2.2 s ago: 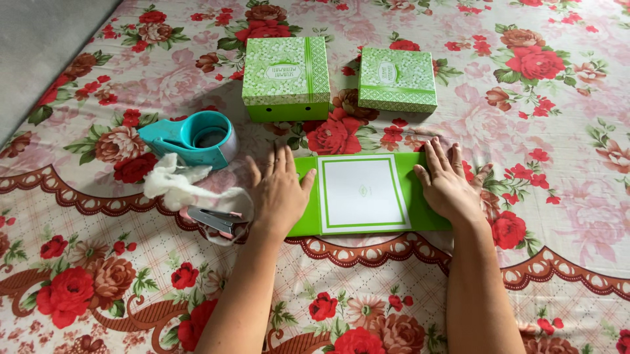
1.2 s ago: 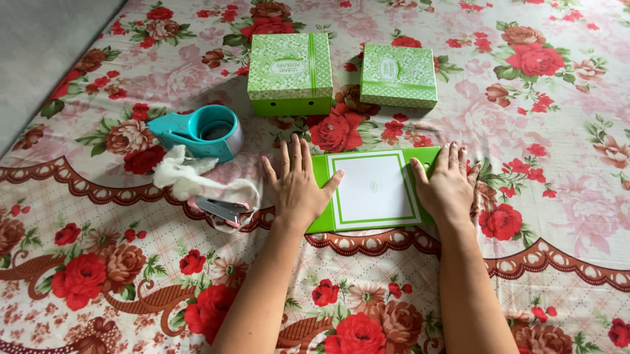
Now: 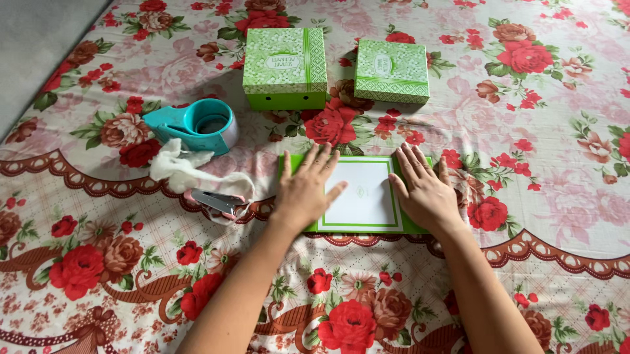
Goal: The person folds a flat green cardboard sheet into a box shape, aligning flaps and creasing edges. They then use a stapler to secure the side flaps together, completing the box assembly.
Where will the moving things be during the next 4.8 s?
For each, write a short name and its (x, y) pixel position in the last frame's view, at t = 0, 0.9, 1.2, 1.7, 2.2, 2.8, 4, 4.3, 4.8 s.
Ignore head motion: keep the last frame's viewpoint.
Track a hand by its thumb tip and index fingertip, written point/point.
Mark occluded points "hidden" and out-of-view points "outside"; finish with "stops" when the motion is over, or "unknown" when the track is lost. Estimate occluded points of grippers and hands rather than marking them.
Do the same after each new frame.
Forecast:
green and white cardboard box blank: (360, 195) (366, 196) (364, 193) (360, 183) (378, 149) (387, 165) (379, 182) (378, 184) (361, 175)
left hand: (345, 183)/(336, 152) (328, 168)/(305, 138) (329, 164)/(349, 150) (335, 166)/(319, 145) (337, 158)/(340, 159) (273, 119)/(308, 125) (371, 198)/(364, 153) (373, 198)/(360, 154) (347, 172)/(325, 140)
right hand: (391, 177)/(400, 147) (416, 171)/(429, 145) (358, 187)/(360, 155) (417, 158)/(443, 130) (421, 156)/(434, 132) (426, 185)/(395, 159) (369, 178)/(368, 149) (373, 175)/(383, 144) (442, 166)/(442, 145)

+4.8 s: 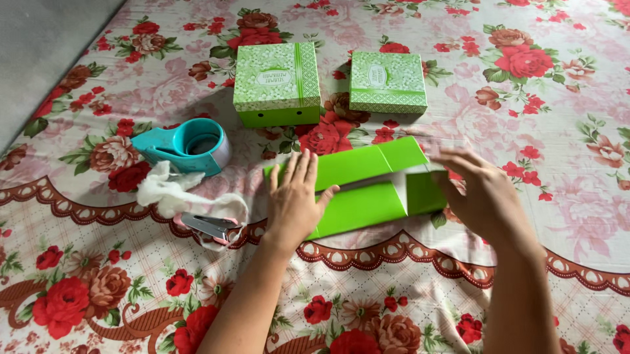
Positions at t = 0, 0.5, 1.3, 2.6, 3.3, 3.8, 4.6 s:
green and white cardboard box blank: (352, 189) (352, 183) (361, 197) (378, 192) (385, 193) (362, 192) (363, 194)
left hand: (337, 187)/(313, 154) (349, 202)/(331, 155) (362, 215)/(346, 167) (350, 201)/(322, 157) (356, 210)/(335, 164) (341, 201)/(332, 158) (358, 208)/(347, 166)
right hand: (435, 177)/(433, 155) (405, 199)/(406, 179) (394, 182)/(399, 160) (363, 188)/(374, 156) (356, 193)/(349, 169) (375, 188)/(386, 153) (366, 190)/(362, 162)

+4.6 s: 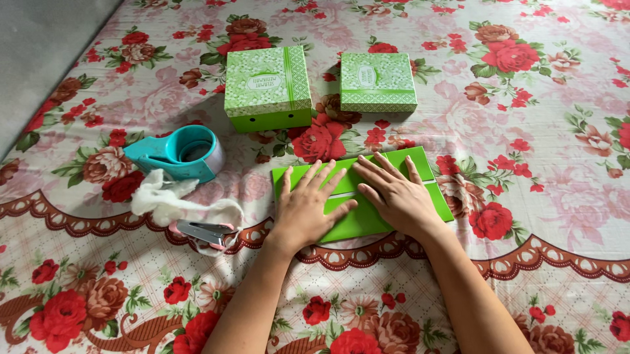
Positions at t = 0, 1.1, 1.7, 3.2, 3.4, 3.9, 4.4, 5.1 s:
left hand: (355, 210)/(342, 168) (353, 194)/(333, 158) (315, 198)/(315, 167) (294, 161)/(277, 139) (302, 177)/(297, 170) (309, 224)/(305, 192) (331, 199)/(327, 155) (313, 207)/(294, 179)
right hand: (362, 192)/(357, 164) (370, 184)/(373, 155) (427, 170)/(455, 132) (436, 153)/(448, 140) (419, 158)/(451, 134) (404, 228)/(405, 197) (419, 243)/(416, 219) (424, 201)/(423, 161)

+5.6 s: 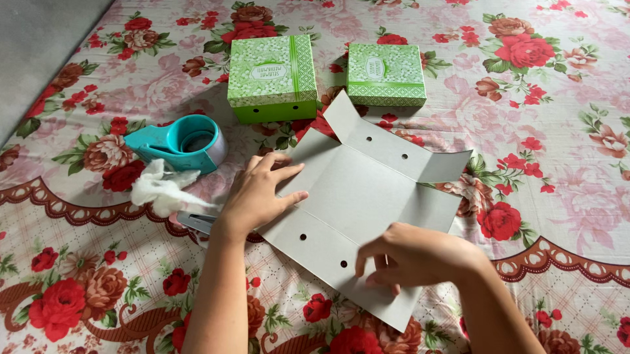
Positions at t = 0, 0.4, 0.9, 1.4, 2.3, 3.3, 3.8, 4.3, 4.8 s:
green and white cardboard box blank: (359, 200) (355, 194) (352, 195) (355, 189) (345, 188) (341, 188) (347, 172) (352, 172) (359, 190)
left hand: (309, 199)/(302, 166) (264, 241)/(284, 181) (277, 242)/(306, 174) (290, 175)/(272, 151) (280, 148)/(280, 154) (327, 301)/(345, 239) (361, 227)/(352, 218) (328, 166)/(297, 132) (305, 163)/(302, 147)
right hand: (366, 282)/(360, 274) (340, 266)/(347, 218) (337, 294)/(333, 213) (369, 315)/(338, 225) (374, 299)/(354, 253) (381, 234)/(363, 198) (387, 221)/(363, 183) (371, 214)/(366, 201) (361, 234)/(366, 216)

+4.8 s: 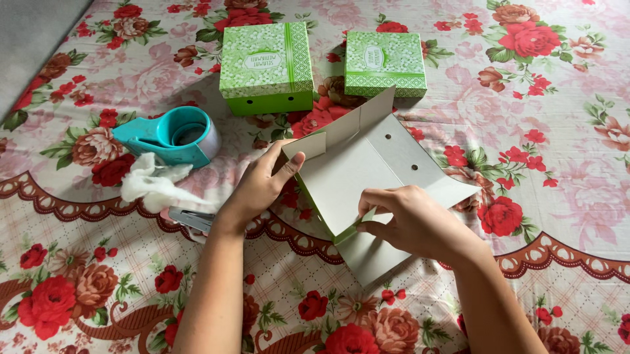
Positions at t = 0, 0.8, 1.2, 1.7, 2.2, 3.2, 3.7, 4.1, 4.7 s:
green and white cardboard box blank: (359, 184) (353, 182) (360, 186) (371, 183) (370, 187) (364, 185) (346, 178) (345, 176) (344, 183)
left hand: (302, 156)/(299, 139) (284, 148)/(291, 138) (291, 154)/(300, 149) (310, 149)/(301, 149) (265, 142)/(255, 118) (301, 155)/(295, 146) (279, 149)/(276, 158) (283, 148)/(280, 157) (252, 146)/(293, 123)
right hand: (361, 231)/(366, 212) (352, 239)/(349, 230) (361, 235)/(358, 225) (372, 232)/(372, 223) (424, 307)/(404, 270) (351, 258)/(334, 247) (335, 241)/(313, 199) (336, 243)/(303, 217) (457, 153)/(446, 137)

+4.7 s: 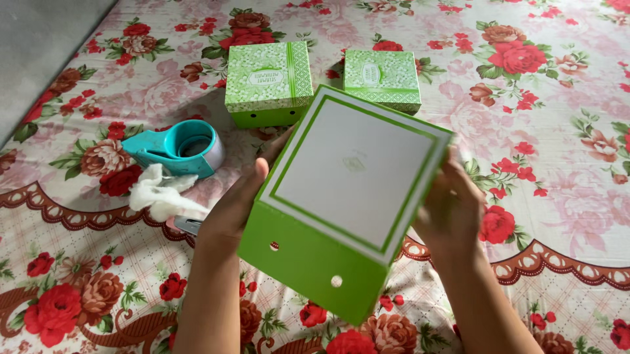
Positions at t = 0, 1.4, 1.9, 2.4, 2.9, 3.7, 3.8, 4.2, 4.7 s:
green and white cardboard box blank: (345, 192) (356, 204) (350, 206) (372, 200) (451, 156) (353, 184) (352, 186) (352, 185) (358, 191)
left hand: (260, 157)/(297, 135) (300, 159)/(302, 130) (295, 157)/(298, 133) (301, 160)/(308, 142) (307, 163)/(307, 129) (296, 160)/(295, 140) (294, 158)/(295, 141) (291, 155)/(294, 144) (297, 154)/(295, 149)
right hand: (451, 164)/(440, 149) (402, 162)/(397, 134) (395, 166)/(386, 140) (414, 146)/(397, 131) (456, 87)/(442, 31) (297, 218)/(289, 182) (306, 158)/(295, 133) (300, 148)/(300, 142) (318, 265)/(308, 231)

